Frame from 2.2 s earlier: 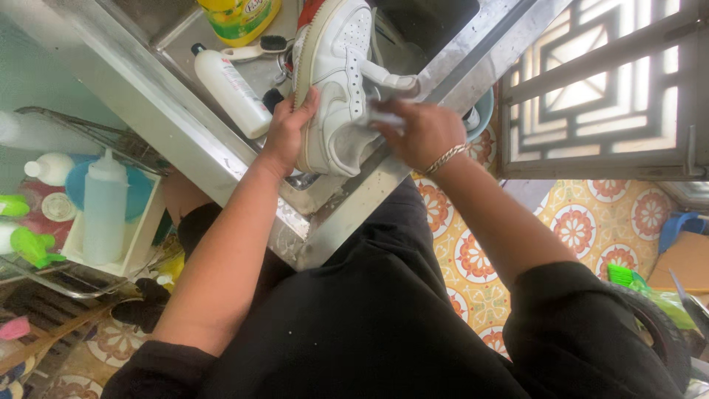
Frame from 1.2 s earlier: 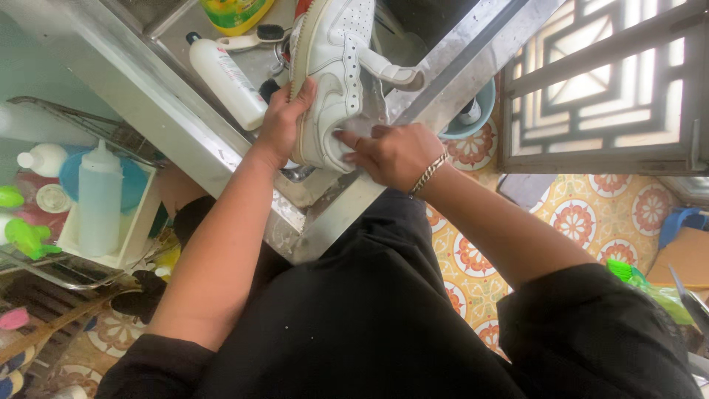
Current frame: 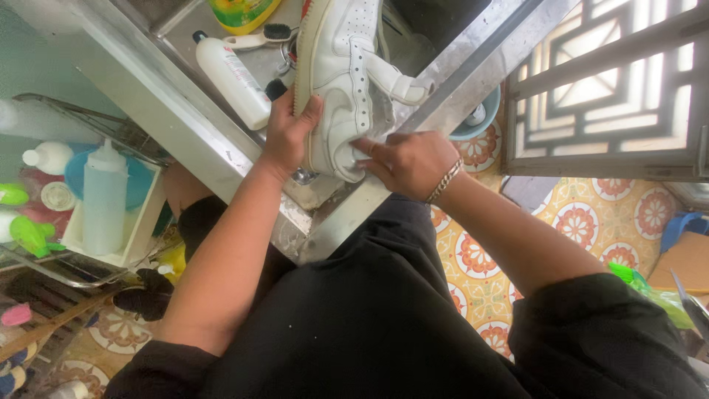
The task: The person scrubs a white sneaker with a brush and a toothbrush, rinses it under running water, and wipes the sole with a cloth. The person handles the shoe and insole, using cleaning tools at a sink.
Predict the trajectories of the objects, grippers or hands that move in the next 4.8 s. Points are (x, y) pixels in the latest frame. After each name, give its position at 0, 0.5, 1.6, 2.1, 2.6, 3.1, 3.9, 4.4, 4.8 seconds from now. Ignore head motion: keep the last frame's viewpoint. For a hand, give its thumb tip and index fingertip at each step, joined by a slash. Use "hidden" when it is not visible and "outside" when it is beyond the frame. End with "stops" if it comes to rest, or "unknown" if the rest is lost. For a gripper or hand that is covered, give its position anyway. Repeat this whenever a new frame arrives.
white sneaker with cream sole: (336, 89) (334, 85) (333, 94) (328, 87) (329, 84) (330, 82) (328, 83) (326, 85) (321, 89)
white scrub brush: (358, 152) (379, 118) (354, 169) (351, 154) (351, 150) (369, 126) (371, 119) (339, 152) (352, 166)
left hand: (315, 95)/(329, 83) (317, 101)/(324, 84) (322, 111)/(319, 77) (316, 99)/(320, 78) (317, 94)/(324, 82) (310, 90)/(324, 84) (311, 87)/(326, 90) (306, 85)/(324, 92) (308, 103)/(309, 84)
right hand: (370, 142)/(364, 117) (379, 142)/(377, 114) (364, 170)/(362, 161) (355, 154)/(354, 142) (359, 144)/(360, 138) (369, 140)/(364, 117) (362, 135)/(361, 122) (357, 146)/(356, 130) (358, 178)/(354, 167)

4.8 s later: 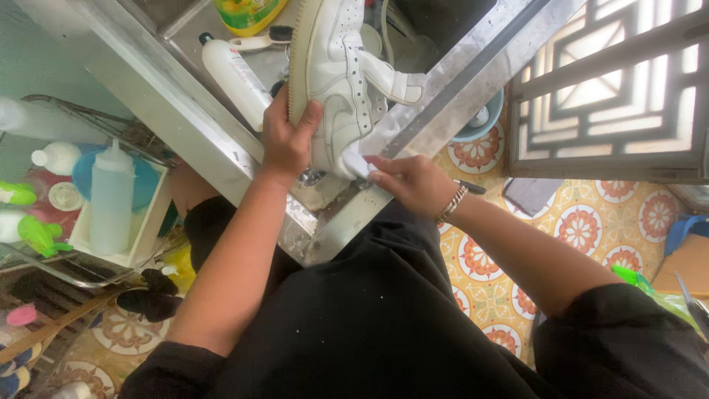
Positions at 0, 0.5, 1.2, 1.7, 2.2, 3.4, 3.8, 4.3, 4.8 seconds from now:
white sneaker with cream sole: (330, 86) (329, 81) (322, 97) (316, 140) (333, 128) (334, 124) (336, 124) (329, 124) (320, 122)
white scrub brush: (359, 164) (389, 119) (382, 74) (352, 95) (395, 59) (387, 118) (349, 164) (387, 123) (384, 134)
left hand: (318, 100)/(319, 82) (314, 91)/(318, 78) (296, 148)/(251, 90) (258, 120)/(213, 64) (335, 158)/(320, 105) (327, 159)/(313, 109) (324, 158)/(312, 111) (320, 158)/(310, 113) (306, 158)/(295, 115)
right hand: (365, 176)/(360, 165) (398, 104)/(396, 128) (371, 144)/(380, 97) (387, 151)/(367, 97) (398, 121)/(414, 55) (382, 153)/(379, 138) (368, 156)/(367, 139) (381, 154)/(385, 134) (395, 157)/(396, 139)

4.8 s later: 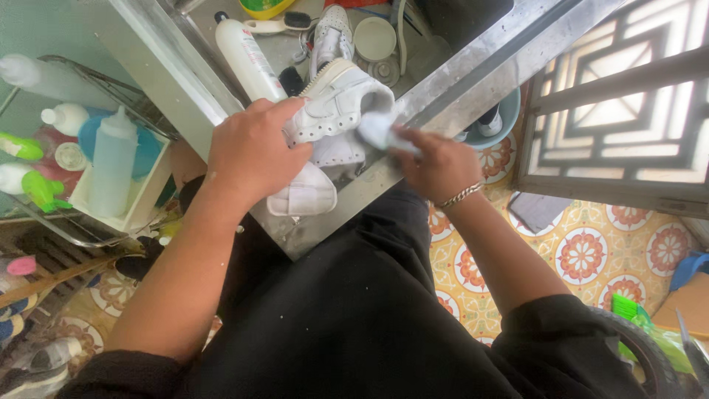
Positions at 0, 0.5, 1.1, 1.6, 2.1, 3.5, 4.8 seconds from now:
white sneaker with cream sole: (319, 114) (275, 158) (321, 153) (236, 135) (236, 138) (283, 122) (281, 117)
white scrub brush: (383, 134) (371, 94) (419, 74) (340, 51) hidden (350, 164) (311, 199)
left hand: (301, 148)/(296, 104) (226, 187)/(239, 180) (198, 141)/(232, 162) (240, 201)/(256, 187) (232, 208)/(253, 185) (283, 168)/(310, 151) (276, 173)/(307, 159)
right hand: (391, 159)/(395, 140) (365, 135)/(369, 111) (395, 139)/(376, 84) (350, 78)/(354, 62) (305, 151)/(314, 138) (344, 189)/(353, 169) (329, 201)/(338, 176)

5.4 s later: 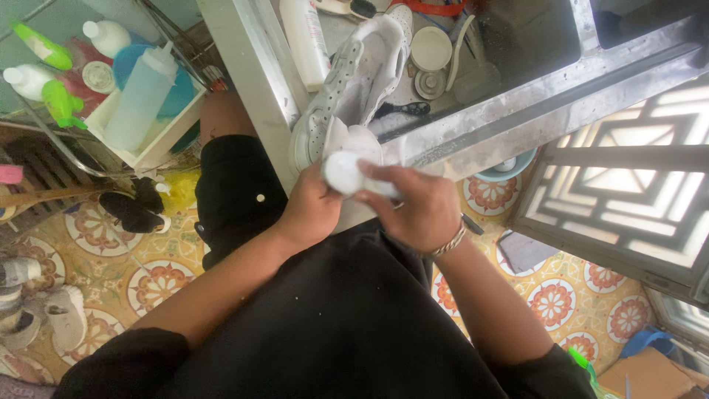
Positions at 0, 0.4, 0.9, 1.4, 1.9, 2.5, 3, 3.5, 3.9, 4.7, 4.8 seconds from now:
white sneaker with cream sole: (348, 94) (348, 93) (346, 92) (350, 100) (355, 98) (347, 105) (350, 120) (312, 154) (318, 102) (335, 42) (321, 43)
white scrub brush: (354, 176) (375, 147) (381, 148) (347, 182) (336, 183) (358, 200) (480, 133) (346, 90) (422, 69) (449, 78) (430, 97)
left hand: (353, 182)/(361, 167) (351, 180)/(362, 172) (350, 178)/(359, 169) (343, 186)/(353, 177) (348, 190)/(353, 171) (348, 180)/(360, 156) (306, 187)/(323, 174) (221, 123)/(238, 119) (285, 137)/(252, 90) (326, 97)/(302, 58) (305, 76)/(300, 65)
right hand: (363, 186)/(374, 159) (366, 180)/(378, 153) (372, 177)/(383, 150) (357, 191)/(365, 164) (354, 191)/(360, 160) (380, 199)/(395, 178) (454, 149)/(474, 133) (346, 139)/(365, 97) (377, 109)/(381, 89) (437, 107)/(451, 84) (431, 116)/(441, 101)

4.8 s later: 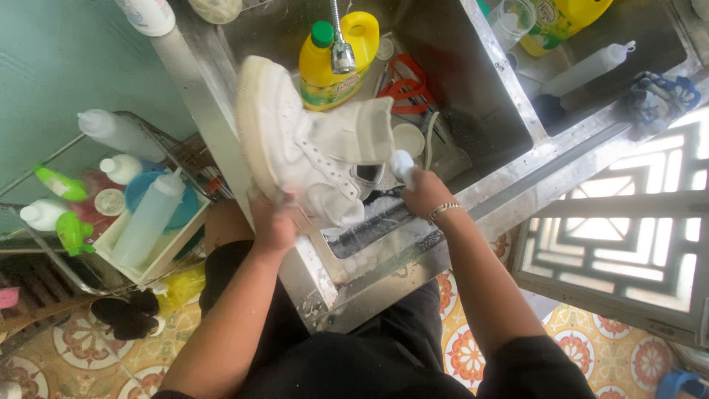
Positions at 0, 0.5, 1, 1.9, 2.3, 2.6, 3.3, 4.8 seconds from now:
white sneaker with cream sole: (299, 150) (232, 135) (228, 137) (226, 135) (219, 132) (221, 131) (216, 136) (212, 121)
small white sneaker: (371, 175) (371, 175) (371, 175) (371, 175) (361, 107) (379, 129) (371, 88) (371, 88)
left hand: (287, 182)/(282, 166) (183, 141)/(232, 102) (197, 120)/(243, 95) (213, 119)/(252, 97) (204, 129)/(242, 103) (215, 129)/(251, 104) (227, 136)/(248, 109) (227, 136)/(260, 111)
right hand: (406, 187)/(413, 172) (404, 126)/(411, 123) (349, 102)/(350, 94) (354, 192)/(358, 185) (390, 176)/(378, 130) (400, 155)/(389, 134) (411, 165)/(422, 166) (386, 149)/(384, 134)

